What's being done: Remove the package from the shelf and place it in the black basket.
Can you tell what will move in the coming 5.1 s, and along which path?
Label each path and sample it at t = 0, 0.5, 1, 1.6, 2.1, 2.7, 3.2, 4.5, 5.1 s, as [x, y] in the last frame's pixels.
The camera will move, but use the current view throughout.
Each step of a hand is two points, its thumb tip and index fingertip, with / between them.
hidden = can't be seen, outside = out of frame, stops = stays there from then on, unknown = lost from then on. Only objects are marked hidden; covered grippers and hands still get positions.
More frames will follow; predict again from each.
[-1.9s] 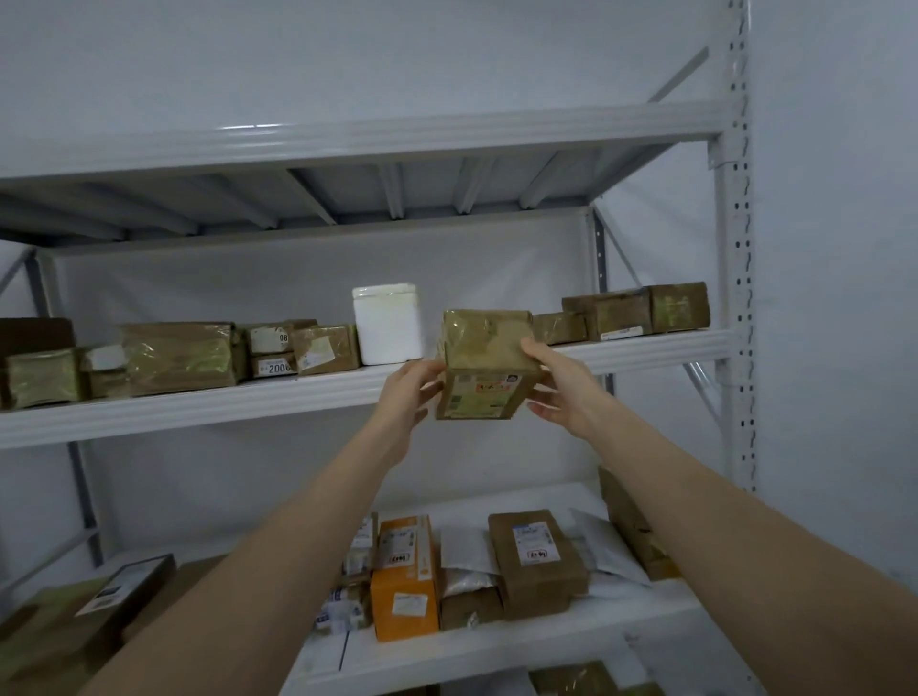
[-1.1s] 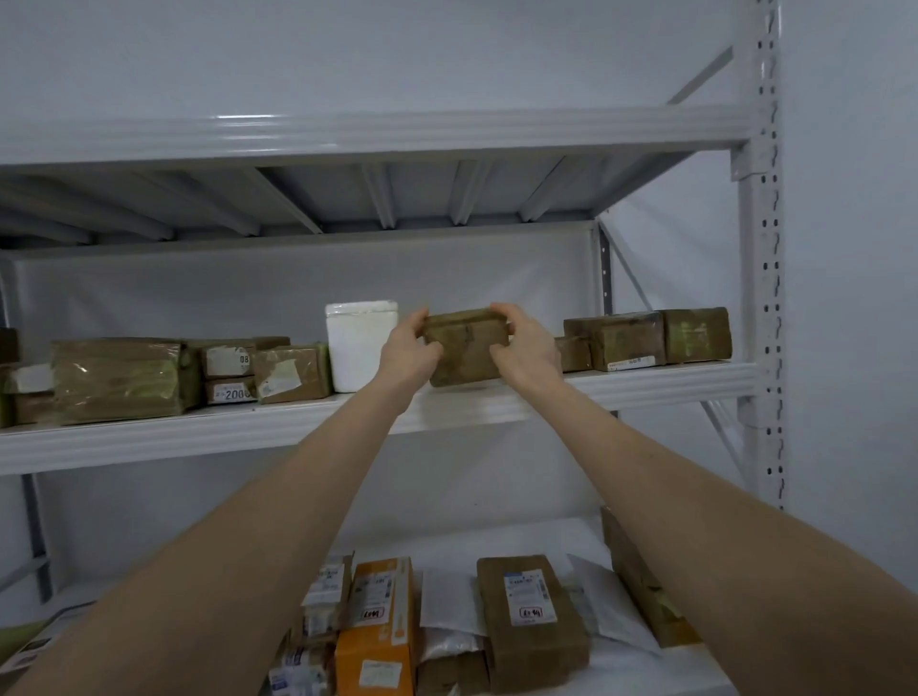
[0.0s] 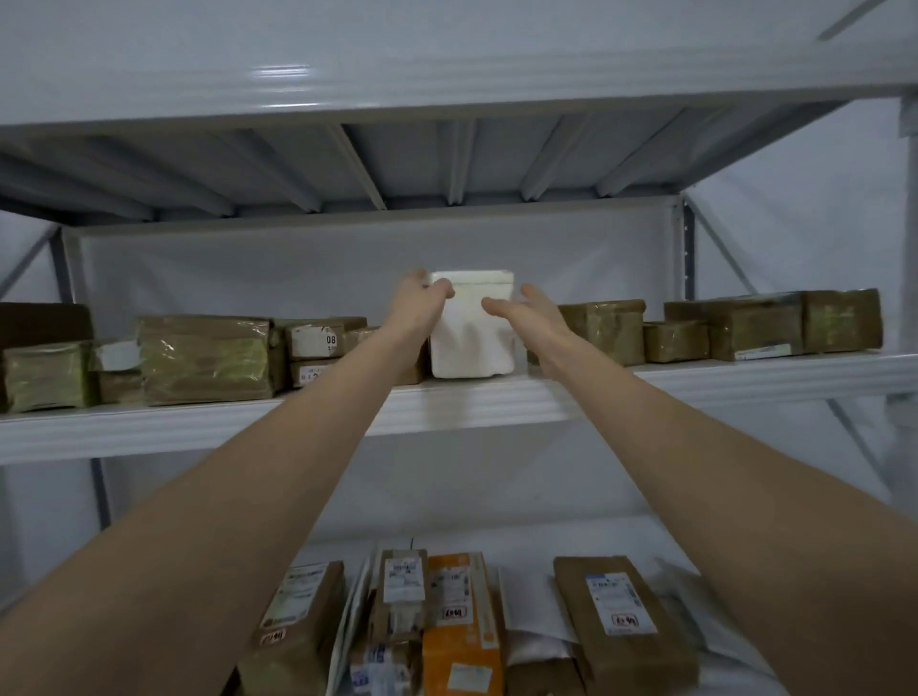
white foam box: [472, 324] [477, 329] [506, 381] [476, 641] outside outside outside outside outside
left hand: [447, 289]/[422, 270] [447, 297]/[446, 319] [463, 400]/[453, 374] [437, 635]/[421, 602] outside outside outside outside outside
right hand: [482, 300]/[521, 289] [530, 283]/[522, 326] [545, 404]/[547, 395] [511, 690]/[514, 633] outside outside outside outside outside

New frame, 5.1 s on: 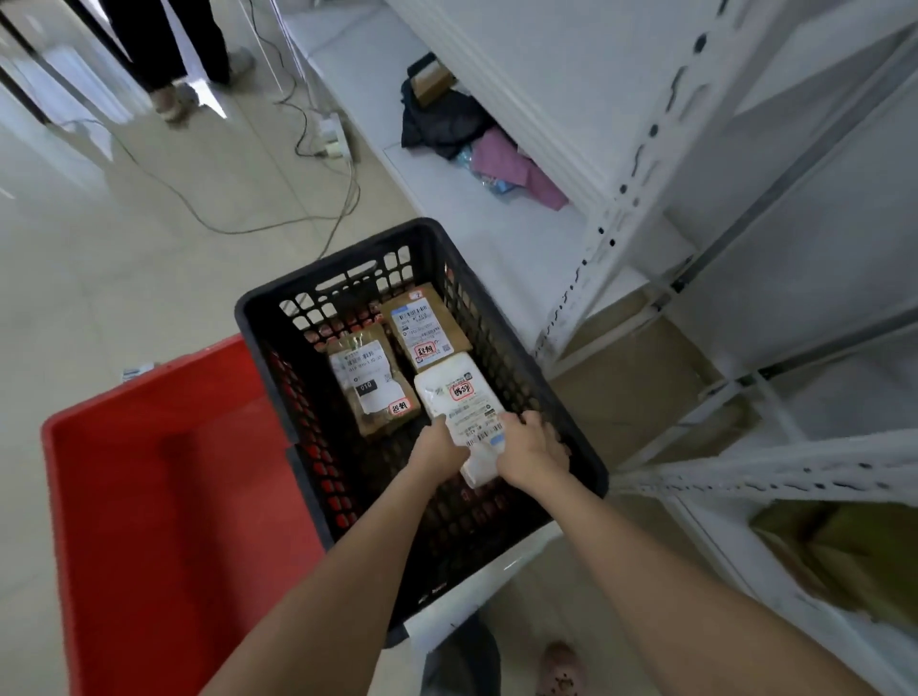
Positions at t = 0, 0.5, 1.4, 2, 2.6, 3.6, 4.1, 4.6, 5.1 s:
left hand: [462, 447]/[450, 422] [603, 545]/[590, 457] unknown
right hand: [502, 454]/[505, 412] [658, 552]/[667, 478] unknown

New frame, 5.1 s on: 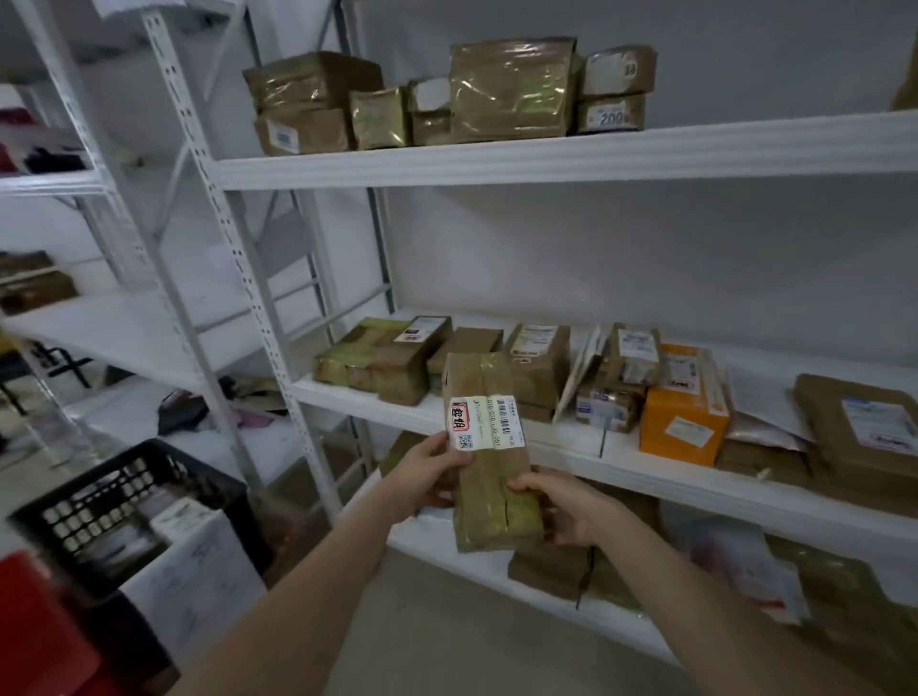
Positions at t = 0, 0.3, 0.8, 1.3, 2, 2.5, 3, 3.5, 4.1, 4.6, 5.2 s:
long brown taped box: [489, 448] [359, 459] [233, 468] [191, 453] [119, 514] [131, 540] [137, 554] [133, 551] [135, 538] [135, 538] hidden
left hand: [474, 458]/[468, 438] [347, 476]/[341, 453] [220, 499]/[215, 470] [189, 470]/[182, 471] [115, 525]/[124, 535] [134, 564]/[138, 565] [145, 575]/[146, 580] [148, 596]/[148, 567] [142, 577]/[142, 558] [176, 485]/[187, 460] [314, 413]/[334, 389]
right hand: [504, 487]/[507, 479] [375, 493]/[381, 487] [260, 497]/[258, 480] [210, 458]/[221, 465] [130, 510]/[147, 514] [159, 542]/[161, 548] [162, 562]/[163, 560] [169, 561]/[153, 559] [185, 535]/[170, 536] [214, 468]/[220, 451] [347, 416]/[361, 390]

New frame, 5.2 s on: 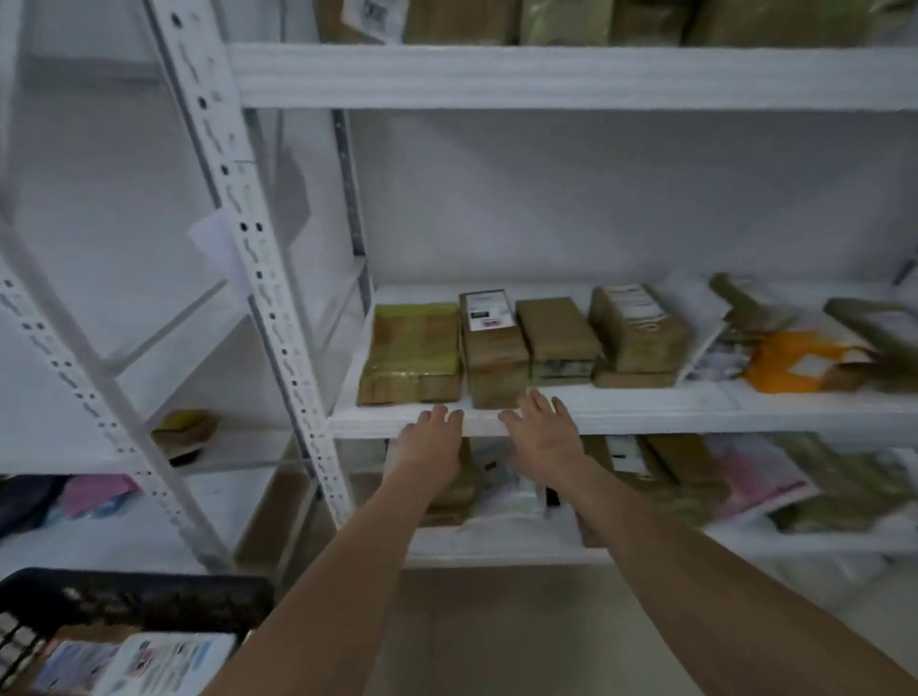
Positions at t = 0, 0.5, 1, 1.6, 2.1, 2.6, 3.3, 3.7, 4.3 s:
small brown box labeled 2008: hidden [838, 36] [838, 36] [838, 36] [838, 36] [838, 36] [838, 36] [859, 24] outside
left hand: [449, 452]/[455, 411] [762, 338]/[767, 288] outside outside outside outside outside outside [913, 5]/outside
right hand: [510, 443]/[500, 404] [832, 341]/[817, 299] outside outside outside outside outside [893, 32]/[850, 24] outside

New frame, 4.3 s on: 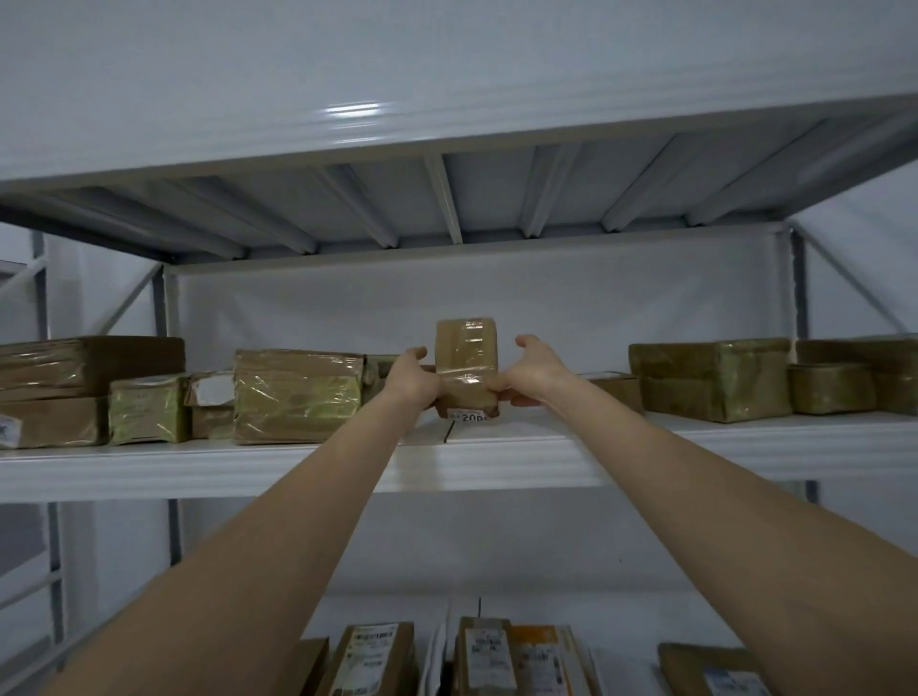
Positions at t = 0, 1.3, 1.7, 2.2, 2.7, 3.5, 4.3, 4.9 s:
small brown box labeled 2008: [466, 369] [520, 404] stops
large tape-wrapped box: [298, 395] [292, 398] [297, 408] [269, 454] [220, 635] outside outside outside
left hand: [442, 395]/[424, 355] [257, 336]/[245, 344] [224, 324]/[239, 345] [224, 445]/[241, 463] [157, 673]/[173, 645] outside outside outside
right hand: [484, 383]/[514, 339] [326, 355]/[348, 369] [373, 332]/[397, 375] [349, 481]/[375, 484] [247, 695]/[337, 649] outside outside outside

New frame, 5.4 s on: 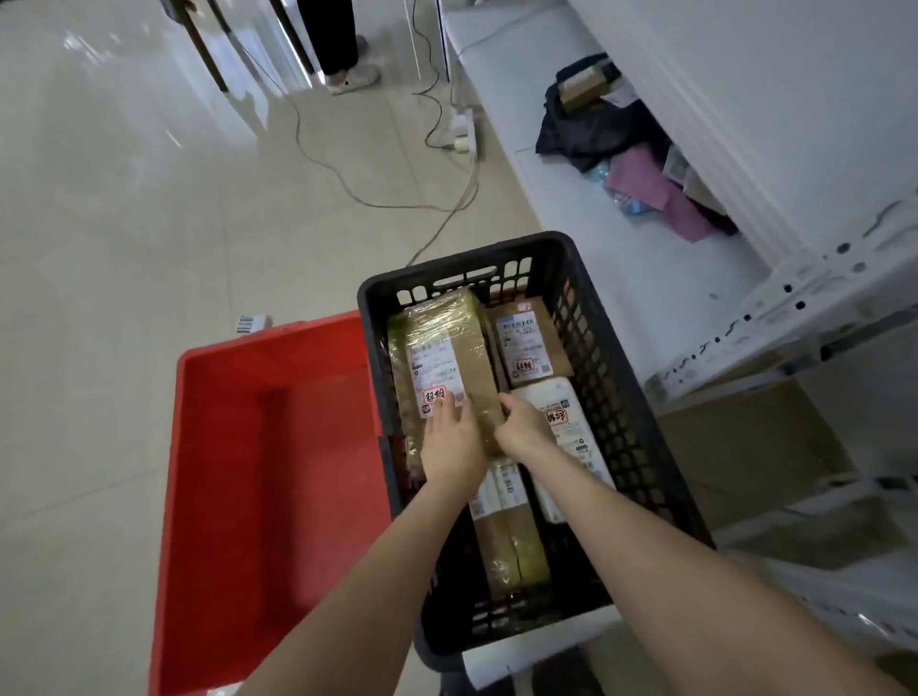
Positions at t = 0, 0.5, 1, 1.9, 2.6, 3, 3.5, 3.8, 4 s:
large tape-wrapped box: [443, 379] [444, 377] [447, 407] hidden hidden hidden hidden hidden hidden
left hand: [466, 440]/[460, 391] [479, 454]/[475, 407] [657, 522]/[694, 459] unknown
right hand: [492, 421]/[497, 390] [518, 431]/[524, 390] [743, 557]/[775, 497] unknown

